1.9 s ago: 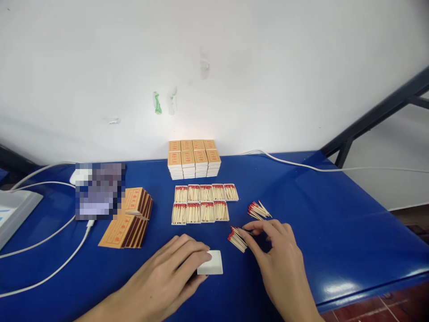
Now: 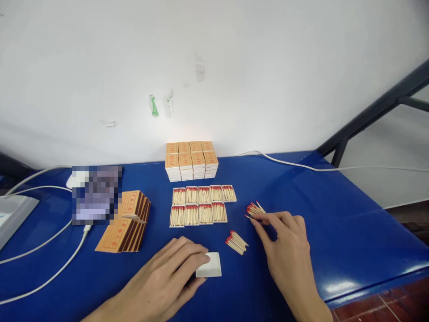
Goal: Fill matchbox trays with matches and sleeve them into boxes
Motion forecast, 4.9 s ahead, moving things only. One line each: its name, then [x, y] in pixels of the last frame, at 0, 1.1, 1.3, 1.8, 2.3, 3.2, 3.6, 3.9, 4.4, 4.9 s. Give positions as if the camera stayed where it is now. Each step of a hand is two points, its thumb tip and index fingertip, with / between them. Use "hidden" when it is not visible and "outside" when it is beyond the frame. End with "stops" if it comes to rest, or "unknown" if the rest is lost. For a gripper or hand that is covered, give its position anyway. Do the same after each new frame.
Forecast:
red-tipped match: hidden [245, 223] [241, 231] [243, 229] [239, 234] hidden hidden hidden hidden hidden
red-tipped match: hidden hidden hidden hidden hidden [253, 212] [241, 231] hidden hidden hidden
red-tipped match: hidden hidden hidden hidden hidden hidden hidden hidden [251, 222] [237, 237]
right hand: [254, 218]/[252, 217] [250, 223]/[250, 227] [246, 230]/[245, 232] [248, 229]/[246, 231] [243, 230]/[242, 234] [259, 216]/[254, 211] [245, 226]/[244, 230] [260, 217]/[256, 213] [256, 222]/[255, 223] [246, 239]/[241, 240]

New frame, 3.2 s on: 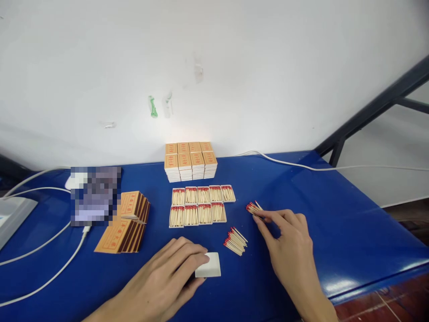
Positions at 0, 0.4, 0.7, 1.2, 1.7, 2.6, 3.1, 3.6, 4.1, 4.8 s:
red-tipped match: [253, 212] [241, 230] hidden hidden hidden hidden hidden hidden hidden hidden
red-tipped match: hidden hidden hidden [251, 222] [237, 237] hidden hidden hidden hidden hidden
red-tipped match: hidden hidden hidden hidden hidden hidden hidden [249, 217] [238, 238] hidden
right hand: [258, 215]/[253, 210] [245, 226]/[244, 230] [259, 216]/[256, 213] [256, 221]/[254, 222] [245, 239]/[240, 240] [256, 220]/[254, 223] [253, 232]/[250, 230] [257, 217]/[255, 220] [245, 242]/[243, 245] [257, 212]/[256, 211]

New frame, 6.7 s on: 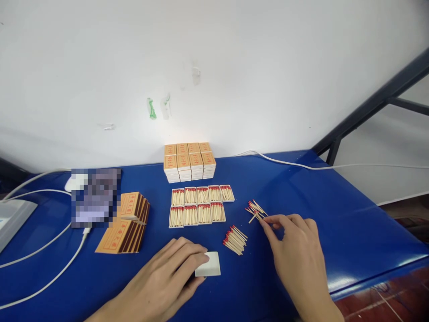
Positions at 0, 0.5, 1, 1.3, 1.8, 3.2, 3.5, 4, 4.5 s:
red-tipped match: [259, 217] [266, 206] [259, 208] [256, 212] [239, 238] hidden hidden hidden hidden
right hand: [264, 220]/[263, 223] [269, 209]/[272, 211] [264, 211]/[264, 213] [261, 214]/[262, 217] [243, 237]/[245, 246] [259, 223]/[261, 224] [254, 216]/[256, 214] [256, 216]/[258, 221] [259, 217]/[259, 220]

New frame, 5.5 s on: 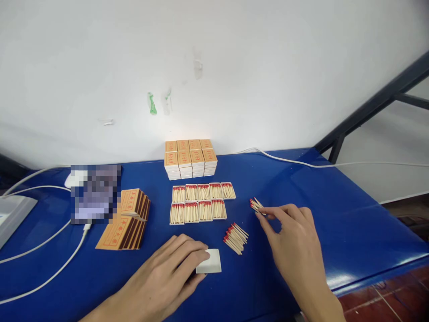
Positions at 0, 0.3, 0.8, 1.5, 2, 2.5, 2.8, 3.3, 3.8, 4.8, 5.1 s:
red-tipped match: [256, 210] [255, 211] [234, 240] hidden hidden hidden hidden hidden hidden hidden hidden
red-tipped match: hidden hidden hidden [257, 208] [244, 223] hidden hidden hidden hidden hidden hidden
red-tipped match: hidden hidden hidden hidden hidden [257, 206] [256, 207] [243, 223] hidden hidden hidden
right hand: [259, 212]/[260, 212] [259, 211]/[259, 215] [244, 242]/[242, 250] [259, 211]/[259, 213] [250, 224]/[249, 227] [262, 208]/[263, 206] [262, 211]/[262, 211] [252, 225]/[251, 228] [262, 214]/[262, 213] [261, 217]/[260, 216] [261, 208]/[261, 210]

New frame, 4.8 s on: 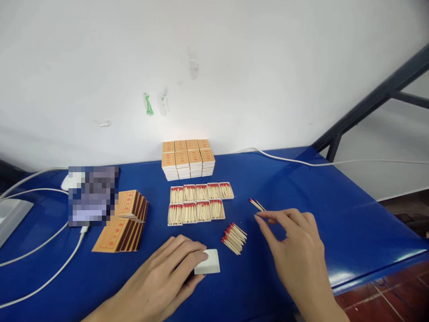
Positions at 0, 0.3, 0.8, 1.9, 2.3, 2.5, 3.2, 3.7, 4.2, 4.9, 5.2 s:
red-tipped match: hidden [256, 206] [250, 214] hidden hidden hidden hidden hidden hidden hidden hidden
red-tipped match: hidden hidden hidden [256, 207] [240, 231] hidden hidden hidden hidden hidden hidden
red-tipped match: hidden hidden hidden hidden hidden hidden [254, 207] [257, 210] [256, 209] [242, 231] hidden
right hand: [258, 216]/[258, 215] [259, 208]/[259, 210] [256, 216]/[256, 217] [262, 210]/[261, 211] [249, 231]/[246, 233] [257, 222]/[255, 221] [263, 210]/[261, 213] [268, 215]/[266, 217] [259, 208]/[260, 210] [249, 230]/[247, 232] [262, 215]/[265, 218]

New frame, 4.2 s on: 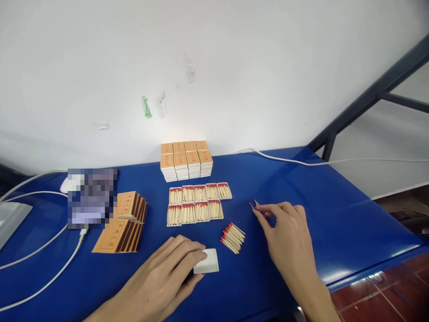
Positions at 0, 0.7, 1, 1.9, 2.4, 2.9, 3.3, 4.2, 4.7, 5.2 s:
red-tipped match: [253, 208] [240, 230] hidden hidden hidden hidden hidden hidden hidden hidden
red-tipped match: hidden [258, 210] [258, 210] [238, 238] hidden hidden hidden hidden hidden hidden
red-tipped match: [258, 204] [258, 204] [258, 204] [258, 204] [259, 205] [238, 230] [243, 232] [240, 234] hidden hidden
right hand: [256, 207]/[257, 210] [247, 229]/[245, 232] [259, 214]/[262, 217] [246, 243]/[245, 245] [262, 205]/[263, 206] [244, 228]/[243, 235] [248, 230]/[249, 236] [246, 236]/[246, 242] [240, 234]/[242, 222] [231, 234]/[232, 227]

